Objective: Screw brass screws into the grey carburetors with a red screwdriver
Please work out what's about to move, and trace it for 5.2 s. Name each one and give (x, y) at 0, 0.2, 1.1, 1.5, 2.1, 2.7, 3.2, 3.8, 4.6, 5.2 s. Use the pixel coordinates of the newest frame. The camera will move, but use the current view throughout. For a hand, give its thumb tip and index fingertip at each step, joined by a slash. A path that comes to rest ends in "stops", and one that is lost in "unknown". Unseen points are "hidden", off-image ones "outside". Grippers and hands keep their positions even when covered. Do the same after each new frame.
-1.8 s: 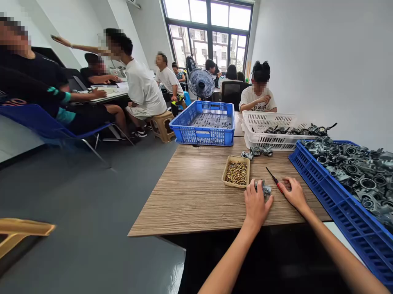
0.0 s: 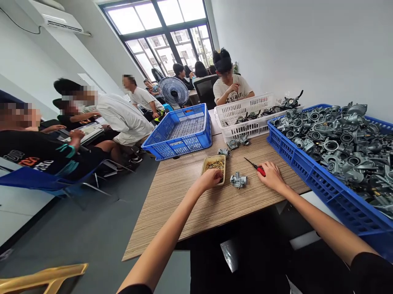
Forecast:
right hand: (258, 171)/(259, 168) (258, 171)/(259, 168) (258, 171)/(258, 167) (258, 172)/(258, 167) (256, 171)/(256, 167) (241, 181)/(242, 182) (244, 176)/(244, 178) (243, 178)/(244, 180) (248, 169)/(249, 176) (255, 173)/(256, 170)

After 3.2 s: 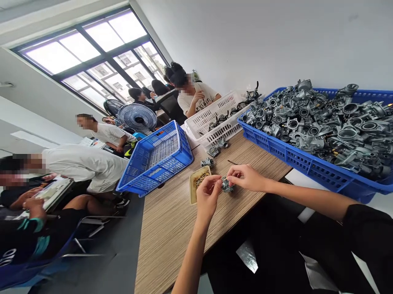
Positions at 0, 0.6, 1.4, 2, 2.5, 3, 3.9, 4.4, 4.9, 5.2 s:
red-handled screwdriver: (235, 164) (235, 164) (235, 164) (240, 166) (241, 161) (243, 165) (241, 172) (236, 185) (235, 180) (236, 177)
left hand: (222, 179)/(221, 178) (223, 181)/(222, 180) (224, 188)/(225, 186) (224, 188)/(227, 186) (226, 187)/(230, 187) (233, 185)/(232, 187) (234, 184)/(234, 187) (231, 183)/(232, 183) stops
right hand: (226, 180)/(227, 181) (225, 182)/(228, 183) (229, 170)/(235, 176) (241, 170)/(242, 166) (246, 162)/(246, 161) (245, 164)/(245, 164) (240, 171)/(245, 172) (241, 188)/(240, 186) (238, 182)/(241, 179) (240, 177)/(244, 175)

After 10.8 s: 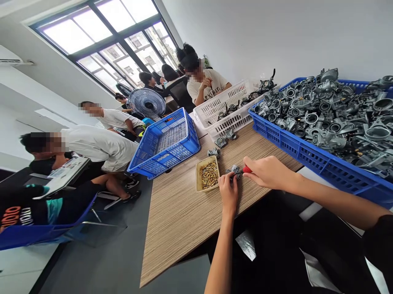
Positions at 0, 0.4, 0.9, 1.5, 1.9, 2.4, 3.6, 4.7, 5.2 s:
red-handled screwdriver: (244, 170) (244, 170) (244, 170) (243, 171) (244, 171) (244, 172) (247, 161) (238, 154) (242, 155)
right hand: (245, 173)/(247, 168) (245, 173)/(247, 168) (245, 174)/(247, 169) (245, 175)/(246, 169) (245, 175)/(246, 170) (244, 175)/(245, 170) (250, 162)/(252, 157) (242, 164)/(235, 156) (240, 178)/(232, 172)

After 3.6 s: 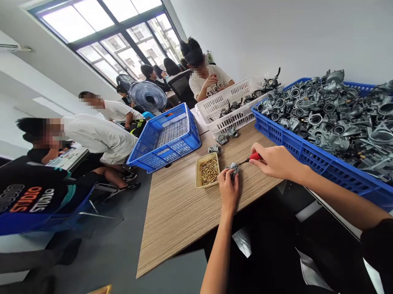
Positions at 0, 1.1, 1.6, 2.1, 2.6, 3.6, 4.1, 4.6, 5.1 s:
grey metal carburetor: (233, 170) (235, 167) (236, 168) (233, 172) (240, 158) outside hidden hidden hidden
red-handled screwdriver: (249, 159) (245, 149) (249, 150) stops
left hand: (237, 174)/(235, 170) (235, 172)/(236, 170) (235, 174)/(236, 172) (230, 175)/(230, 171) (228, 178)/(230, 174) stops
right hand: (253, 160)/(255, 156) (244, 162)/(236, 154) (240, 177)/(232, 170) unknown

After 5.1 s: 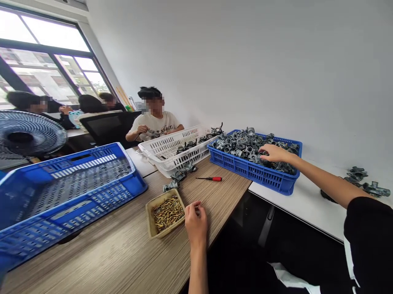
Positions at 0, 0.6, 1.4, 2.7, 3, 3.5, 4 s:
grey metal carburetor: hidden hidden (250, 152) (208, 201) (207, 202) stops
left hand: (199, 205)/(201, 203) (199, 206)/(202, 203) (199, 206)/(202, 203) (208, 202)/(201, 197) (207, 201)/(200, 196) (210, 210)/(200, 202) (161, 226)/(164, 226)
right hand: (261, 155)/(259, 153) (260, 157)/(258, 157) (250, 151)/(247, 153) (215, 182)/(211, 180) (219, 181)/(216, 177) stops

